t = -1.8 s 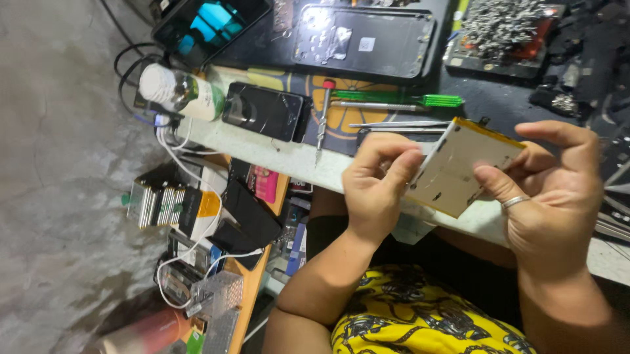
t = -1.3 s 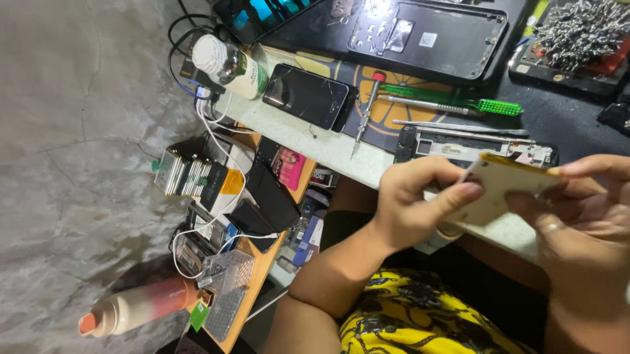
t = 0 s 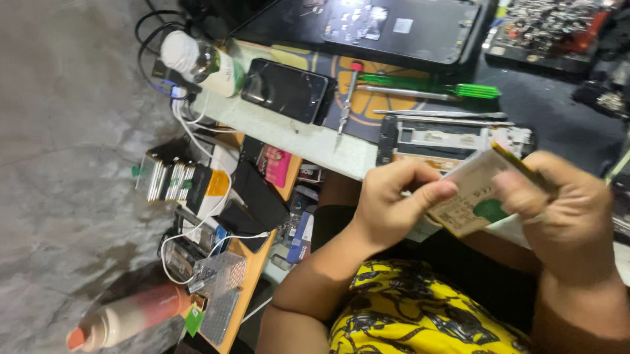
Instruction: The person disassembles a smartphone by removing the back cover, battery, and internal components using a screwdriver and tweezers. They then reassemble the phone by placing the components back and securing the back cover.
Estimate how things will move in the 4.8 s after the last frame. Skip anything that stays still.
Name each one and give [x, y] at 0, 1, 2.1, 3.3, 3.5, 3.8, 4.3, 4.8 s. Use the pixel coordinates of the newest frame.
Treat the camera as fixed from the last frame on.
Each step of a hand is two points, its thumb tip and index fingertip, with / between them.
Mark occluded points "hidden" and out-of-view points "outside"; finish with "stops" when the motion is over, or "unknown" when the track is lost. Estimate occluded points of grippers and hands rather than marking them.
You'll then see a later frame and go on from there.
flat silver phone battery with yellow edges: [482, 192] [130, 167] [121, 182] [126, 190] [131, 187] stops
left hand: [451, 183]/[441, 184] [165, 180]/[128, 169] [117, 191]/[111, 187] [142, 185]/[111, 187] [224, 164]/[221, 165] [408, 196]/[393, 190] [388, 191]/[380, 187] [386, 189]/[378, 187]
right hand: [504, 179]/[500, 186] [473, 207]/[453, 191] [478, 190]/[462, 187] [500, 177]/[499, 176] [527, 178]/[532, 168] [502, 167]/[505, 155] [510, 203]/[472, 168] [491, 197]/[464, 175]

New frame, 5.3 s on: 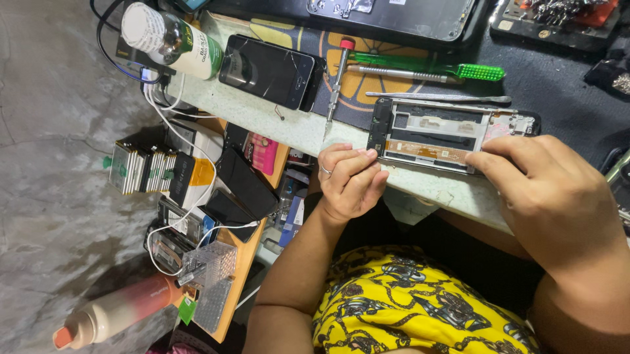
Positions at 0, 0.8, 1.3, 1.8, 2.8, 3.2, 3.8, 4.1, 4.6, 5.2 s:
left hand: [389, 170]/[379, 167] [393, 165]/[384, 162] [428, 293]/[436, 289] [416, 331]/[426, 342] [390, 143]/[368, 119] [385, 144]/[355, 102] [386, 119]/[365, 76] [384, 119]/[381, 82] stops
right hand: [503, 176]/[472, 152] [479, 196]/[472, 159] [481, 191]/[470, 166] [481, 186]/[470, 160] [483, 187]/[468, 170] [490, 168]/[495, 155] [495, 173]/[500, 147] [485, 169]/[498, 152] [482, 168]/[498, 157] [482, 168]/[509, 153]

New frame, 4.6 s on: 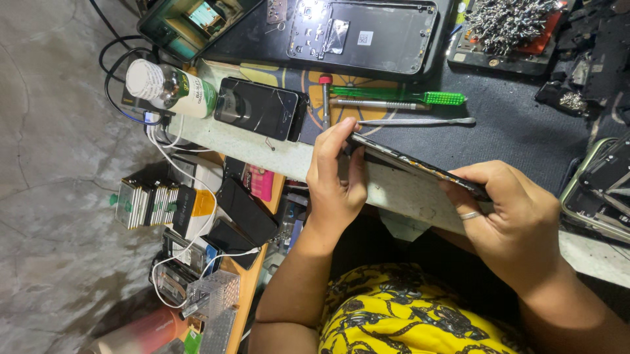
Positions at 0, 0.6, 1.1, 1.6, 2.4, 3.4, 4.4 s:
phone chassis with orange flex cable: [423, 169] [425, 167] [427, 168] [426, 170] [422, 170] [419, 169] [453, 145]
left hand: [358, 148]/[347, 120] [358, 149]/[346, 120] [354, 155]/[326, 125] [374, 185]/[321, 139] [368, 180]/[328, 138] [340, 160]/[324, 151] [359, 176]/[348, 161]
right hand: [450, 188]/[462, 177] [451, 187]/[470, 172] [463, 178]/[507, 155] [468, 177]/[499, 144] [464, 182]/[483, 152] [458, 184]/[459, 172] [515, 158]/[540, 109]

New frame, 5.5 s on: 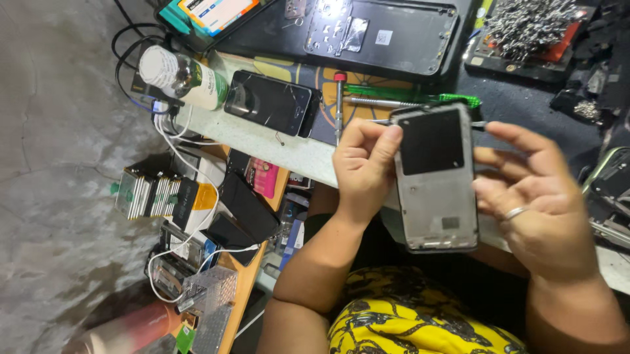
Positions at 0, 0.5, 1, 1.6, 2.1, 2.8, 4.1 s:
phone chassis with orange flex cable: [435, 177] [439, 170] [511, 176] [428, 161] stops
black plastic phone housing frame: [380, 36] [380, 36] [380, 36] [380, 36] [382, 36] [393, 26] [418, 164]
left hand: [394, 133]/[388, 143] [395, 138]/[394, 136] [446, 209]/[446, 171] [389, 187]/[398, 155] [367, 81]/[381, 52] [381, 93]/[383, 73] [352, 187]/[328, 131]
right hand: [482, 183]/[496, 129] [471, 192]/[479, 132] [598, 189]/[562, 185] [529, 257]/[563, 234] [437, 201]/[453, 183] [430, 202]/[444, 174] [456, 214]/[523, 125]

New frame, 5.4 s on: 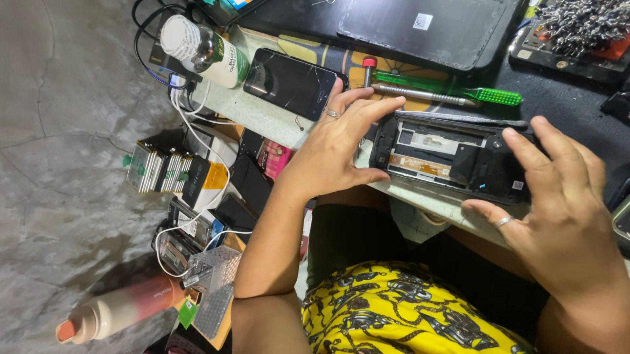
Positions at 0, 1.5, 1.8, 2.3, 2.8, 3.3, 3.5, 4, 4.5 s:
phone chassis with orange flex cable: [453, 157] [485, 85] [502, 95] [507, 84] [485, 88] [486, 94] [490, 94] [522, 112] [524, 137]
black plastic phone housing frame: [455, 158] [486, 100] [502, 106] [508, 94] [485, 94] [486, 100] [490, 102] [522, 119] [524, 141]
left hand: [386, 180]/[400, 98] [357, 116]/[356, 99] [386, 126]/[379, 116] [392, 135]/[380, 122] [382, 142]/[370, 135] [383, 145]/[373, 136] [386, 131]/[380, 121] [429, 146]/[432, 131] [475, 157]/[476, 135]
right hand: [473, 208]/[513, 136] [501, 180]/[533, 136] [527, 159]/[546, 124] outside [598, 57]/[599, 32] [619, 49]/[594, 45] [618, 43]/[606, 44] [628, 87]/[601, 90] [593, 116]/[572, 128]

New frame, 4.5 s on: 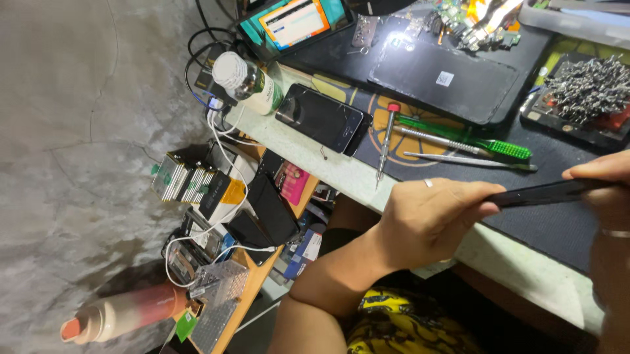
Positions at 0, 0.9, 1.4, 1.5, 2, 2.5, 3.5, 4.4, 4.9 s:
phone chassis with orange flex cable: [537, 193] [510, 228] [504, 232] [502, 227] [502, 216] [491, 204] [472, 171] [502, 180] [518, 193]
black plastic phone housing frame: [537, 197] [510, 230] [504, 234] [501, 229] [502, 220] [491, 207] [471, 175] [501, 186] [517, 197]
left hand: [492, 207]/[494, 188] [496, 234]/[490, 202] [493, 237]/[479, 216] [493, 232]/[477, 209] [501, 231]/[483, 203] [503, 214]/[503, 185] [457, 181]/[455, 164] [435, 193]/[445, 168] [476, 194]/[482, 185]
right hand: [599, 180]/[580, 188] [502, 231]/[525, 208] [492, 242]/[514, 211] [492, 238]/[511, 206] [509, 224]/[519, 205] [503, 207]/[500, 187] [491, 195]/[499, 175] [543, 197]/[545, 169] [519, 204]/[528, 182]

